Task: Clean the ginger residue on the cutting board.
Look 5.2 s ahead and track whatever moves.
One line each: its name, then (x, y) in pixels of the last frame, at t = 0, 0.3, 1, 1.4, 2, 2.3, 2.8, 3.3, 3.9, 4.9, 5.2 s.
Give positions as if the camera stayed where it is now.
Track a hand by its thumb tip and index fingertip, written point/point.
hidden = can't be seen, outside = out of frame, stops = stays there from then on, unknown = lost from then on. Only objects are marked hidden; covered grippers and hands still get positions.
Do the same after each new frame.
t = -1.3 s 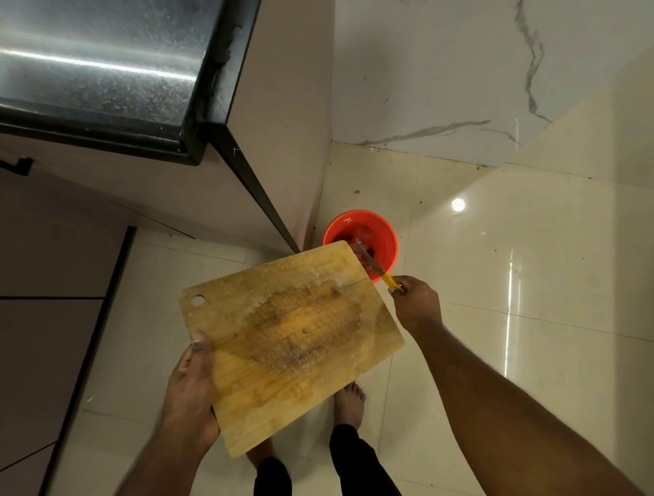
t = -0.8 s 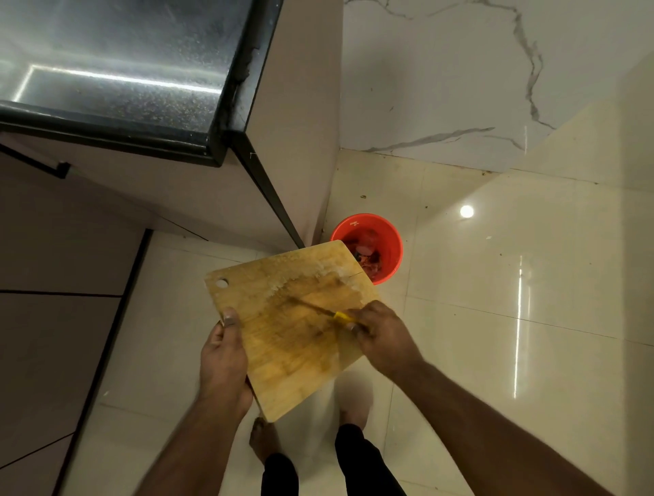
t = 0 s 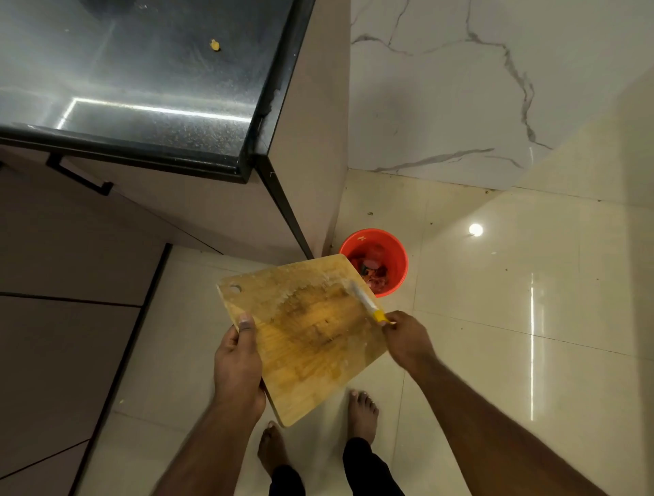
wooden cutting board: (307, 331) (300, 338) (278, 360) (197, 368) outside outside outside (3, 55) outside stops
yellow-handled knife: (374, 311) (379, 295) (385, 298) (269, 317) outside outside outside outside stops
left hand: (244, 314)/(261, 315) (226, 317)/(244, 319) (184, 342)/(210, 343) (28, 348)/(81, 349) outside outside outside outside outside outside outside
right hand: (386, 321)/(380, 318) (395, 305)/(387, 310) (399, 315)/(392, 319) (277, 342)/(273, 345) outside outside outside outside outside outside outside

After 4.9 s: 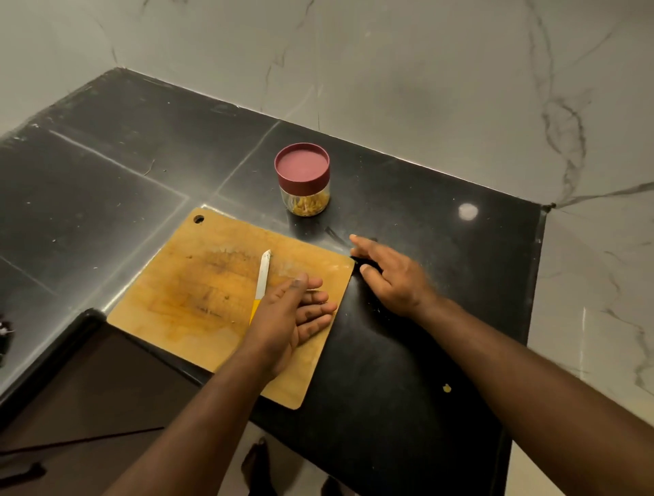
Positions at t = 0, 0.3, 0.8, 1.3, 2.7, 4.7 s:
left hand: (302, 273)/(321, 283) (296, 280)/(312, 291) (323, 300)/(344, 311) (310, 354)/(339, 364) (339, 449)/(366, 475) (532, 488)/outside
right hand: (365, 266)/(354, 236) (371, 281)/(356, 248) (402, 362)/(399, 322) (377, 321)/(364, 297) (352, 464)/(342, 417) (537, 495)/(514, 477)

